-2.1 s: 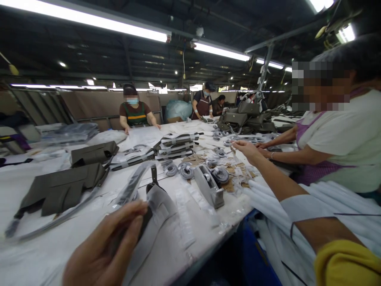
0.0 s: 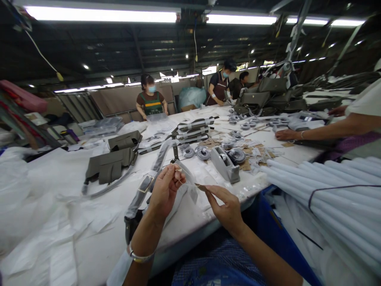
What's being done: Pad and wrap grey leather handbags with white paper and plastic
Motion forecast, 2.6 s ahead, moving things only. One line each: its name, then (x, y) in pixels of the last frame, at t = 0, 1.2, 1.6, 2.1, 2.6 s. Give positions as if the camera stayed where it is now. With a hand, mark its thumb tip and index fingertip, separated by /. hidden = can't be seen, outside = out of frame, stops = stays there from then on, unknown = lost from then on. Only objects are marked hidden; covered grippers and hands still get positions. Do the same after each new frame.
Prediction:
grey handbag with wrapped strap: (156, 195) (156, 195) (148, 209) (146, 207) (138, 213)
small brown hang tag: (201, 188) (174, 204) (165, 205) (155, 205) hidden
left hand: (176, 166)/(178, 169) (123, 192)/(127, 190) (139, 202)/(144, 199) (118, 202)/(124, 208) (119, 212)/(127, 196)
right hand: (207, 194)/(202, 188) (167, 206)/(166, 210) (150, 196)/(148, 199) (155, 209)/(152, 203) (135, 210)/(132, 189)

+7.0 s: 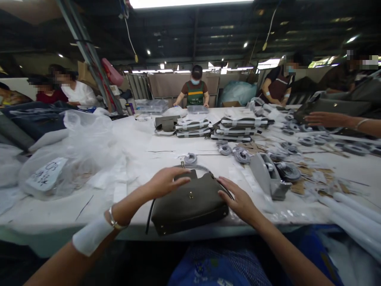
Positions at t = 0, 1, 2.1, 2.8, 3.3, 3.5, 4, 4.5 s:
grey handbag with gold clasp: (189, 203) (190, 194) stops
white paper sheet: hidden hidden (148, 171) (175, 157) (190, 178) (193, 198) (187, 186) (187, 186)
bunch of white paper strips: (119, 179) (119, 179) (119, 179) (119, 179) (119, 179) (119, 179) (119, 179) (153, 166)
left hand: (190, 180)/(191, 173) (177, 209)/(193, 197) (191, 210)/(196, 202) (191, 218)/(195, 201) (192, 218)/(195, 203) (191, 218)/(192, 203) (151, 164)/(156, 164) (158, 151)/(155, 149)
right hand: (219, 191)/(216, 179) (211, 207)/(196, 194) (153, 166)/(155, 161) (178, 133)/(179, 136) (212, 203)/(208, 206) (191, 188)/(190, 192) (188, 202)/(181, 191) (189, 199)/(183, 191)

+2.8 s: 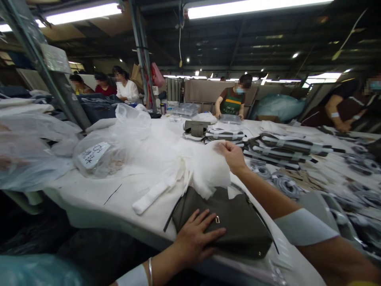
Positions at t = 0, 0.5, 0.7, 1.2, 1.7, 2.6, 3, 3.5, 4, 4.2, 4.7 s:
white paper sheet: (208, 169) (231, 205) (226, 229) (217, 207) (217, 208) (223, 209) (223, 209) (223, 206) (225, 206) (222, 208) (223, 212)
bunch of white paper strips: (166, 183) (166, 183) (166, 183) (166, 183) (182, 169) (104, 169) (106, 182) (115, 166) stops
left hand: (216, 251)/(225, 230) (218, 252)/(223, 233) (216, 251)/(219, 231) (183, 170)/(186, 171) (186, 156)/(184, 153) (106, 138)/(99, 140) (131, 164)/(127, 159) (205, 218)/(212, 198) (209, 244)/(224, 231) (209, 249)/(221, 236) (205, 241)/(219, 234)
right hand: (218, 143)/(216, 146) (266, 256)/(256, 256) (227, 216)/(221, 218) (217, 230)/(208, 211) (218, 226)/(210, 212) (220, 226)/(212, 213) (219, 227)/(211, 212) (219, 225)/(211, 208) (231, 233)/(221, 205) (232, 241)/(220, 213) (226, 245)/(212, 223)

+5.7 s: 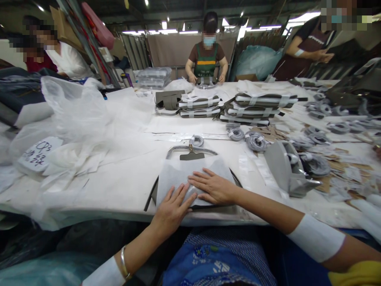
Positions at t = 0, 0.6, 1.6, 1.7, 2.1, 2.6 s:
left hand: (189, 207)/(196, 195) (189, 208)/(197, 197) (189, 208)/(197, 197) (190, 207)/(197, 197) (190, 208)/(198, 196) (188, 217)/(197, 202)
right hand: (199, 198)/(188, 182) (202, 195)/(194, 189) (203, 194)/(194, 190) (203, 194)/(194, 190) (202, 193)/(197, 191) (209, 211)/(196, 187)

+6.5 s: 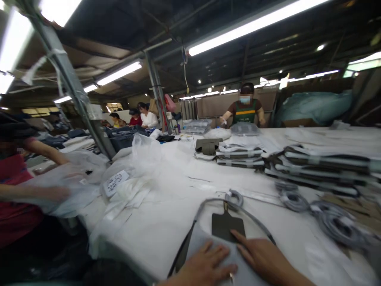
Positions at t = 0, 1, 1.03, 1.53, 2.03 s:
grey handbag with gold clasp: (223, 254) (223, 285) outside outside outside
left hand: outside/(236, 266) outside/(235, 271) outside/(235, 272) outside outside
right hand: (240, 247)/(231, 231) (236, 259)/(223, 248) (239, 267)/(224, 255) (244, 283)/(225, 272) (231, 278)/(230, 278)

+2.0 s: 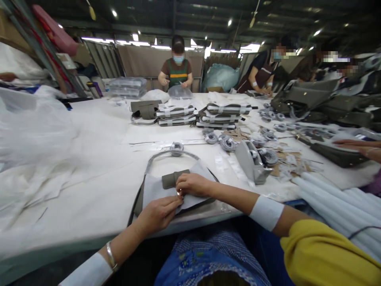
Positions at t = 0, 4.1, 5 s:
white padding strip: hidden (237, 129) (189, 175)
right hand: (179, 193)/(179, 193) (259, 129)/(254, 120) (191, 182)/(180, 169)

